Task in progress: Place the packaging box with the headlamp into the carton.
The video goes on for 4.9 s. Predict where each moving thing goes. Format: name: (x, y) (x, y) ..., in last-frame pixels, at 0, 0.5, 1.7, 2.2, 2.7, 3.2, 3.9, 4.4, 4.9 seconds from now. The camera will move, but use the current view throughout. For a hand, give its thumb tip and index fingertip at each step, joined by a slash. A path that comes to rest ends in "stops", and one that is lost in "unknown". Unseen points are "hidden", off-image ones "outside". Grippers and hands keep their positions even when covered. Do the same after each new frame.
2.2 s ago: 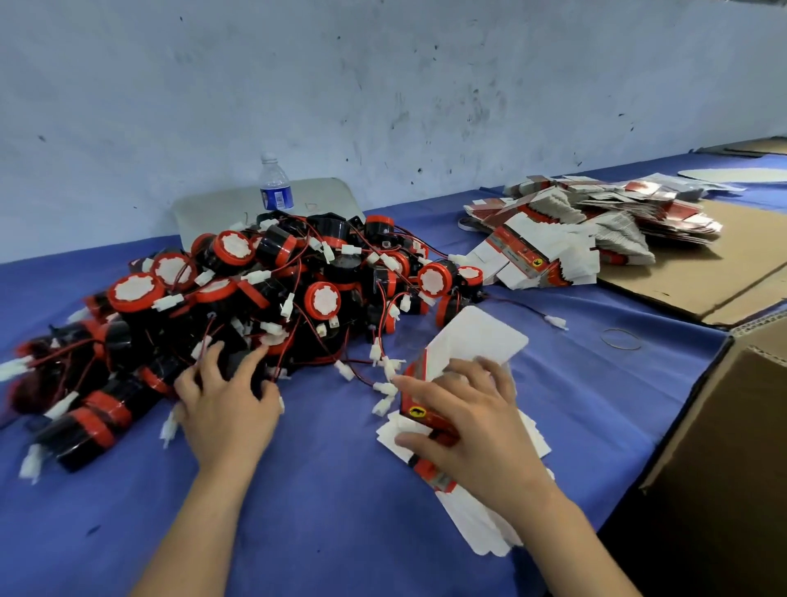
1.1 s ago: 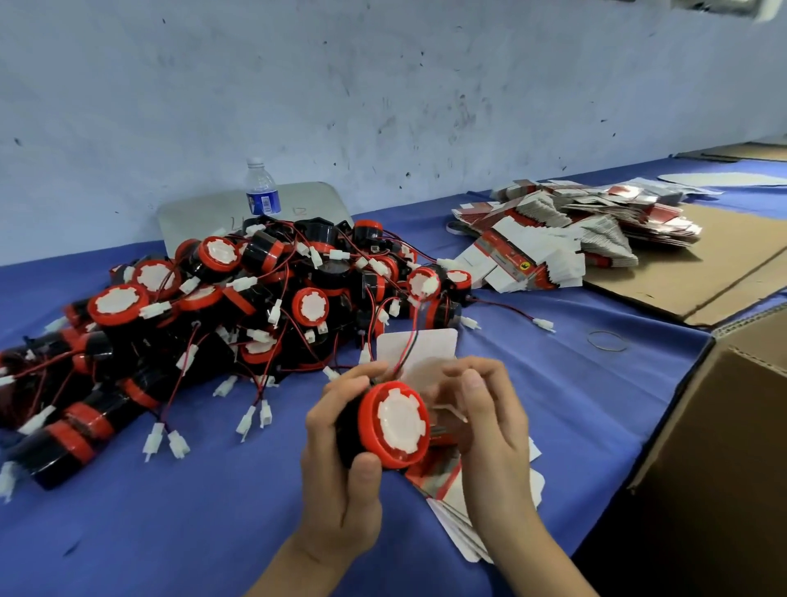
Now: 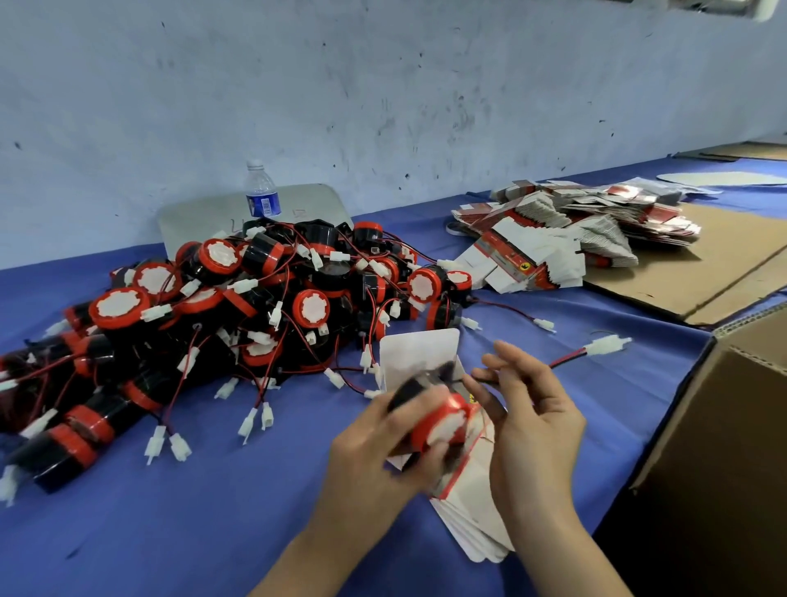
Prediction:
red and black wired headlamp: (430, 416) (408, 394) (420, 400) (419, 401) (418, 400) (417, 397) (421, 402) (422, 388) hidden
left hand: (453, 438)/(451, 383) (372, 401)/(380, 343) (427, 424)/(425, 393) (431, 438)/(424, 397) (427, 440)/(423, 397) (427, 443)/(427, 401) (418, 445)/(425, 410) (429, 439)/(440, 390) (421, 430)/(431, 377)
right hand: (501, 363)/(494, 346) (401, 417)/(415, 369) (515, 350)/(564, 295) (492, 347)/(504, 349) (447, 385)/(450, 393) (433, 405)/(445, 405) (441, 379)/(426, 368) (433, 396)/(431, 397) (439, 423)/(429, 413)

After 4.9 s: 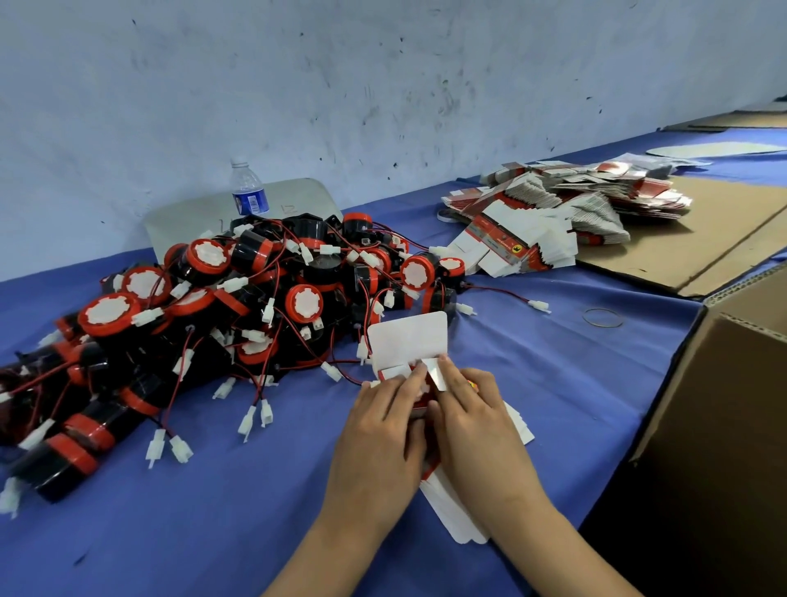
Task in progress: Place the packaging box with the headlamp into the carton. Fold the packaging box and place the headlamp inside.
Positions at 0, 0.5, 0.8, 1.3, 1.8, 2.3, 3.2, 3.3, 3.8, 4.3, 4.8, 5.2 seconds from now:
red and white packaging box: (414, 391) (413, 393) (434, 397) (434, 400) (434, 402) (433, 401) (551, 273) (707, 224) hidden hidden hidden hidden
red and white packaging box: hidden hidden hidden hidden (458, 476) (458, 476) (458, 476) (465, 427) (478, 428) (463, 418) (449, 400) (390, 362)
small stack of flat box blanks: (455, 486) (455, 486) (455, 486) (455, 486) (455, 486) (455, 486) (455, 486) (488, 454) (515, 448) (443, 481) stops
left hand: (420, 417)/(427, 364) (418, 418)/(423, 392) (433, 423)/(441, 400) (427, 414)/(441, 396) (401, 402)/(406, 389) (401, 398)/(409, 394) (424, 435)/(427, 382) (429, 431)/(439, 401) (445, 476)/(456, 425) (418, 447)/(452, 433) (402, 404)/(417, 403) (355, 378)/(389, 366)
right hand: (437, 409)/(427, 400) (451, 366)/(459, 378) (468, 316)/(430, 328) (428, 357)/(422, 351) (437, 406)/(428, 392) (438, 410)/(429, 398) (608, 285)/(578, 267) (746, 263)/(655, 241) (507, 346)/(510, 336) (497, 397)/(512, 404) (488, 394)/(463, 373) (517, 396)/(472, 380)

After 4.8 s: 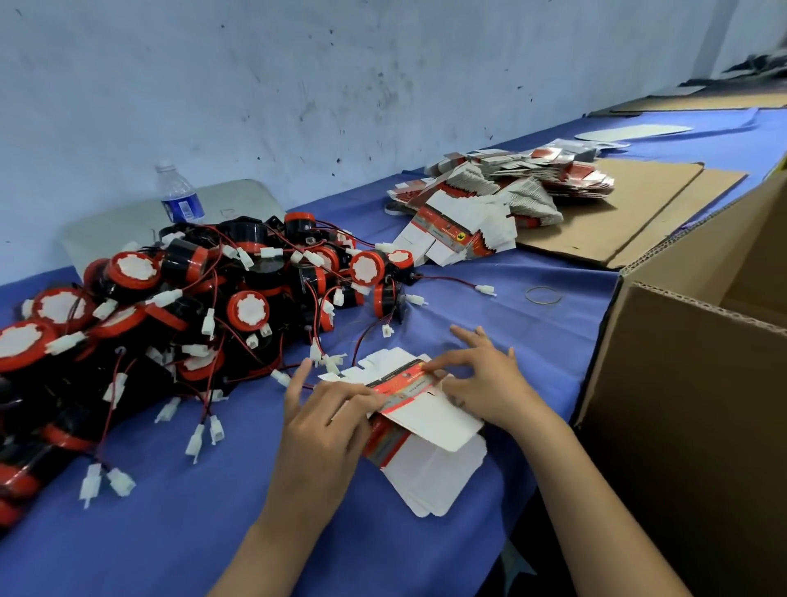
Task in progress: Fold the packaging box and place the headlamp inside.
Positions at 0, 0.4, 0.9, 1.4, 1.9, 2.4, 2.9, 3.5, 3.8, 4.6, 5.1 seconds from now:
red and white packaging box: (403, 391) (335, 361) (359, 357) (359, 361) (350, 364) (379, 351) (315, 380) (352, 401) (356, 408) (347, 404) (334, 412)
left hand: (356, 401)/(372, 399) (304, 382)/(337, 366) (312, 370)/(318, 341) (311, 372)/(353, 357) (346, 397)/(275, 335) (383, 414)/(299, 328) (377, 414)/(285, 341) (397, 448)/(314, 332) (384, 453)/(324, 336) (339, 391)/(359, 350) (320, 406)/(313, 340)
right hand: (443, 380)/(417, 363) (470, 379)/(426, 368) (397, 346)/(409, 309) (390, 352)/(400, 325) (364, 352)/(330, 367) (405, 347)/(381, 343) (365, 355)/(350, 362) (332, 391)/(338, 337) (351, 361)/(334, 357) (351, 381)/(322, 362) (338, 393)/(323, 327)

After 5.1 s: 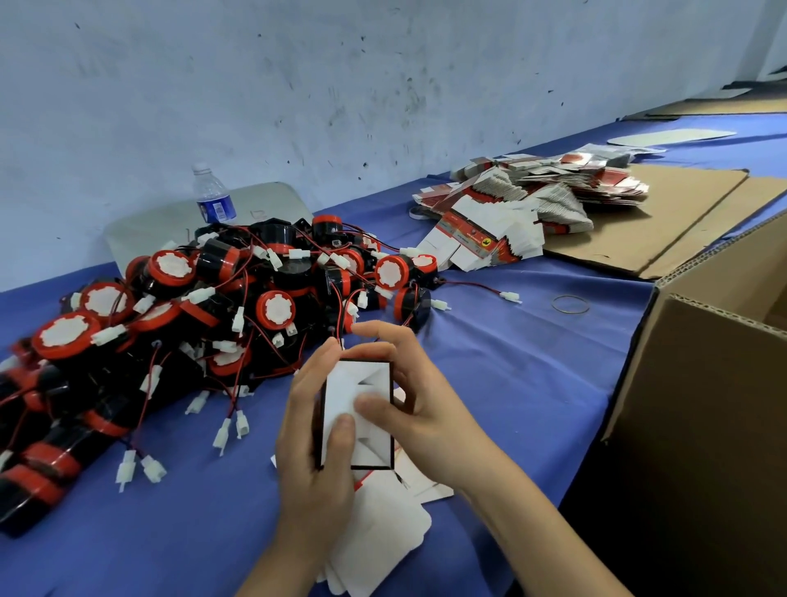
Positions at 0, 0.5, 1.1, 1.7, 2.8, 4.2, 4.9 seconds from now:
red and white packaging box: (358, 414) (366, 420) (356, 408) (367, 388) (406, 358) (431, 348) (464, 317)
red and black wired headlamp: hidden hidden hidden hidden (356, 463) (427, 397) (470, 375)
red and black wired headlamp: hidden hidden hidden hidden (318, 355) (314, 390) (315, 383)
left hand: (344, 407)/(339, 341) (357, 413)/(346, 342) (344, 397)/(309, 334) (406, 419)/(353, 343) (391, 424)/(397, 403) (426, 437)/(416, 397) (358, 403)/(367, 367)
right hand: (361, 394)/(350, 329) (374, 402)/(342, 329) (353, 389)/(353, 331) (364, 389)/(386, 344) (369, 364)/(345, 355) (463, 352)/(451, 363) (508, 333)/(500, 344)

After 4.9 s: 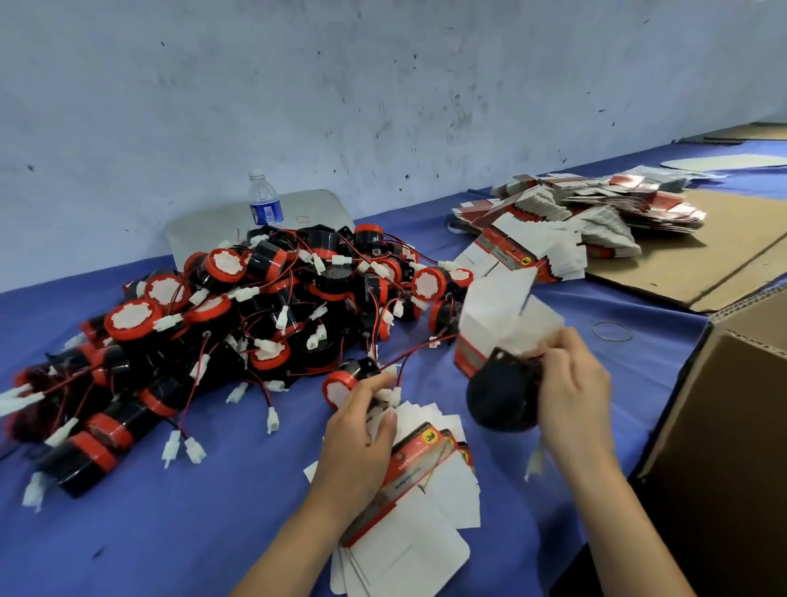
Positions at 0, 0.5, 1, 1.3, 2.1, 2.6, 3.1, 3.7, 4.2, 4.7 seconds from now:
red and white packaging box: (502, 335) (539, 321) (563, 333) (491, 320) (517, 340) (440, 370) (422, 386) (416, 402) stops
red and black wired headlamp: (503, 394) (512, 396) (496, 405) (464, 429) (442, 396) (441, 449) (428, 472) (446, 410) (434, 409) (426, 399)
red and black wired headlamp: (349, 385) (370, 345) (404, 373) (379, 371) (317, 406) (291, 404) stops
left hand: (389, 410)/(400, 375) (401, 411)/(394, 362) (401, 410)/(397, 363) (418, 412)/(373, 338) (256, 372)/(229, 345) (410, 427)/(384, 339) (415, 432)/(396, 372) (441, 456)/(403, 392) (445, 465)/(405, 401) (440, 453)/(388, 353)
right hand: (546, 355)/(537, 366) (546, 356)/(535, 365) (533, 357)/(517, 371) (491, 377)/(487, 393) (479, 360)/(475, 366) (462, 385)/(450, 395) (443, 394)/(437, 412) (499, 363)/(493, 376) (479, 359)/(483, 380) (417, 434)/(416, 364)

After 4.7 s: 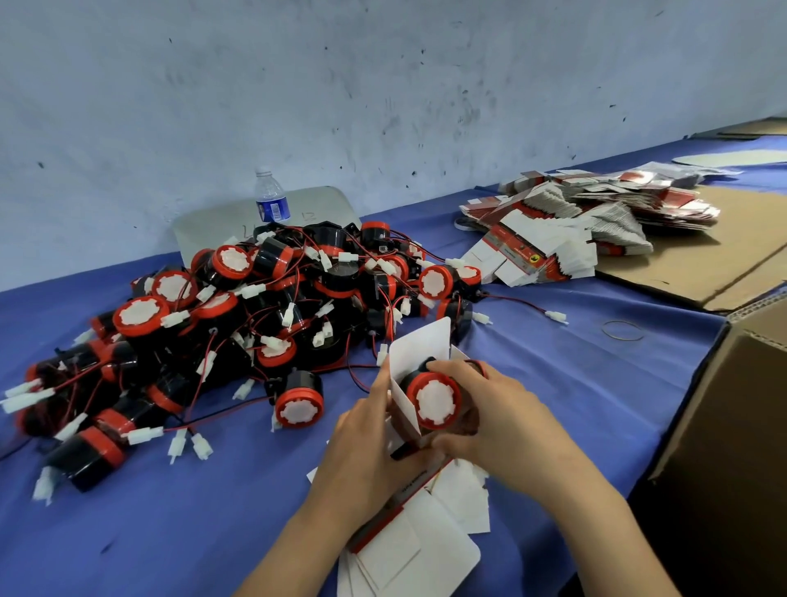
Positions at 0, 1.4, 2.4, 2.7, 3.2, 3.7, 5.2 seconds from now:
left hand: (447, 453)/(395, 351) (441, 428)/(430, 366) (445, 432)/(418, 363) (447, 435)/(420, 363) (441, 429)/(420, 359) (439, 428)/(415, 354) (430, 428)/(453, 394)
right hand: (424, 433)/(423, 363) (428, 386)/(410, 345) (477, 347)/(490, 315) (486, 342)/(484, 316) (459, 366)/(458, 349) (438, 379)/(437, 381) (454, 393)/(456, 332)

